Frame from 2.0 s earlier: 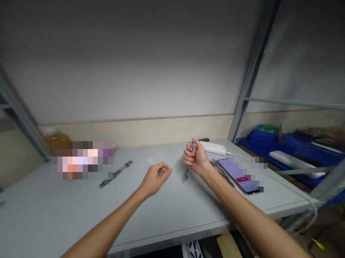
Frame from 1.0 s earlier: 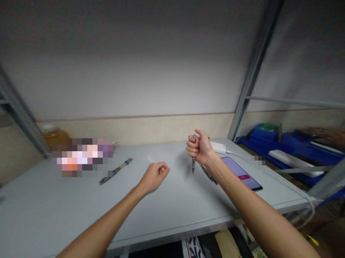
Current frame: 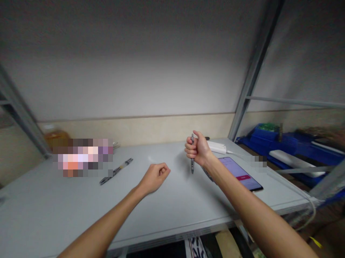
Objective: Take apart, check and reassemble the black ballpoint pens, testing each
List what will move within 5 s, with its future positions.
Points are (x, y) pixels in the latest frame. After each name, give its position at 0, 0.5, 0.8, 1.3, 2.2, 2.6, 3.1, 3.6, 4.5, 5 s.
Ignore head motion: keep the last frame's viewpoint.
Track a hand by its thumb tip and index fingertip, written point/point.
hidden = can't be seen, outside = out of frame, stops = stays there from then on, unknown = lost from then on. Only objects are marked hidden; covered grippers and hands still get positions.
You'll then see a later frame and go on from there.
black ballpoint pen: (192, 154) (188, 160) (191, 167) hidden hidden hidden hidden hidden hidden hidden
black ballpoint pen: (118, 171) (118, 171) (118, 171) (118, 171) (118, 171) (118, 171) (108, 179) (142, 167) (170, 155) (171, 160)
left hand: (170, 170)/(169, 176) (170, 170)/(169, 175) (170, 170)/(169, 176) (166, 168)/(166, 172) (150, 163)/(150, 161) (129, 163)/(130, 161) (128, 163)/(129, 160) (148, 164)/(149, 165) (158, 158)/(160, 156) (164, 162)/(166, 161)
right hand: (192, 132)/(193, 141) (184, 149)/(181, 148) (184, 159)/(184, 157) (193, 159)/(192, 154) (195, 157)/(193, 154) (189, 157)/(188, 154) (189, 158)/(187, 156) (182, 162)/(180, 160) (185, 154)/(184, 156) (181, 160)/(180, 155)

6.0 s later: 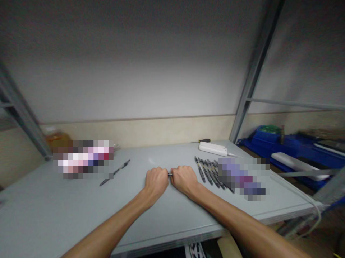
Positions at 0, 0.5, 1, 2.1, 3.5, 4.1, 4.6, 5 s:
black ballpoint pen: (170, 174) (174, 167) (176, 168) (178, 162) (172, 159) (170, 156) (174, 161) (173, 161)
left hand: (162, 175)/(163, 178) (173, 170)/(172, 168) (170, 166)/(172, 167) (163, 161)/(161, 170) (162, 160)/(161, 168) (162, 160)/(161, 161) stops
right hand: (173, 170)/(175, 175) (177, 166)/(179, 168) (177, 164)/(180, 168) (180, 163)/(180, 161) (179, 161)/(179, 164) (183, 154)/(185, 167) (184, 153)/(184, 164) (180, 160)/(181, 166)

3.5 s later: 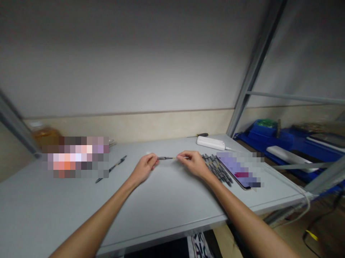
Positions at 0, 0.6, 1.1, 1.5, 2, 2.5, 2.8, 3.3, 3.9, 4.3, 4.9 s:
black ballpoint pen: (171, 158) (170, 155) (172, 157) (170, 157) (171, 158) (171, 162) (172, 162) (170, 159) (191, 154) stops
left hand: (160, 156)/(158, 164) (159, 156)/(159, 157) (160, 157)/(160, 154) (159, 157)/(159, 156) (157, 155)/(159, 153) (165, 158)/(164, 160) (165, 160)/(165, 160) (161, 157)/(162, 156) (159, 162)/(161, 164) (157, 163)/(158, 167) (156, 160)/(153, 169)
right hand: (177, 157)/(177, 160) (181, 149)/(183, 162) (183, 149)/(182, 160) (178, 156)/(179, 162) (178, 155)/(182, 164) (172, 165)/(178, 167) (175, 163)/(179, 167) (173, 163)/(176, 162) (196, 131)/(189, 137) (193, 130)/(197, 140) (194, 129)/(200, 139)

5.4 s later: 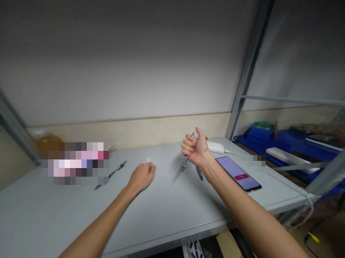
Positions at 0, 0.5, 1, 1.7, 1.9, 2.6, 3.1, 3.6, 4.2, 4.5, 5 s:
black ballpoint pen: (188, 153) (187, 154) (185, 163) hidden hidden hidden (195, 166) (195, 166) hidden hidden hidden
black ballpoint pen: (111, 176) (111, 176) (111, 176) (111, 176) (118, 173) (166, 162) (167, 165) (165, 171) (166, 167) (168, 163) (168, 161)
left hand: (155, 166)/(152, 175) (156, 165)/(152, 175) (150, 164)/(148, 166) (123, 166)/(126, 161) (124, 167)/(129, 160) (158, 167)/(160, 165) (162, 170)/(166, 164) (160, 172)/(159, 174) (163, 166)/(162, 172) (157, 162)/(158, 165) (154, 158)/(152, 167)
right hand: (193, 129)/(195, 141) (190, 131)/(193, 141) (176, 152)/(176, 154) (193, 157)/(193, 156) (193, 157)/(192, 154) (174, 163)/(173, 163) (173, 167)/(175, 169) (171, 170)/(171, 171) (171, 168)/(172, 167) (173, 167)/(174, 165) (176, 161)/(177, 167)

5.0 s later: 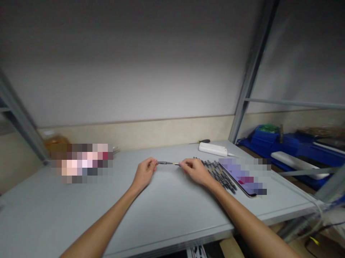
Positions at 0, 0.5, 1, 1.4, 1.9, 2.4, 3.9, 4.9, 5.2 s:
black ballpoint pen: (171, 163) (171, 161) (170, 162) (170, 163) (174, 163) (173, 162) (179, 168) stops
left hand: (158, 160)/(156, 169) (157, 157)/(155, 169) (154, 157)/(148, 171) (156, 157)/(151, 171) (162, 162)/(160, 164) (161, 163)/(159, 164) (161, 171)/(167, 174) (161, 168)/(167, 169) (161, 175)/(168, 172)
right hand: (179, 163)/(180, 170) (182, 162)/(181, 159) (185, 161)/(183, 159) (182, 162)/(181, 161) (184, 156)/(185, 168) (182, 159)/(181, 161) (185, 163)/(191, 167) (184, 162)/(189, 168) (185, 164)/(192, 168)

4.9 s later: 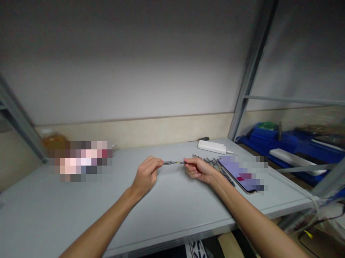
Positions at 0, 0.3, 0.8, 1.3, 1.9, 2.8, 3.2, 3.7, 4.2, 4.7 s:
black ballpoint pen: (176, 163) (177, 164) (175, 162) (176, 163) (177, 163) (187, 157) (186, 156) (185, 155) (186, 166) (195, 167)
left hand: (160, 166)/(165, 166) (160, 172)/(167, 170) (164, 162)/(165, 166) (162, 166)/(164, 169) (169, 172)/(171, 171) (164, 168)/(162, 173) (164, 168)/(162, 173) (163, 169)/(162, 174) stops
right hand: (183, 159)/(188, 166) (184, 162)/(191, 166) (183, 157)/(186, 163) (184, 158)/(188, 165) (185, 150)/(183, 154) (189, 134)/(193, 142) (188, 134)/(191, 141) (188, 131)/(187, 140) (179, 157)/(177, 157) (192, 162)/(195, 158)

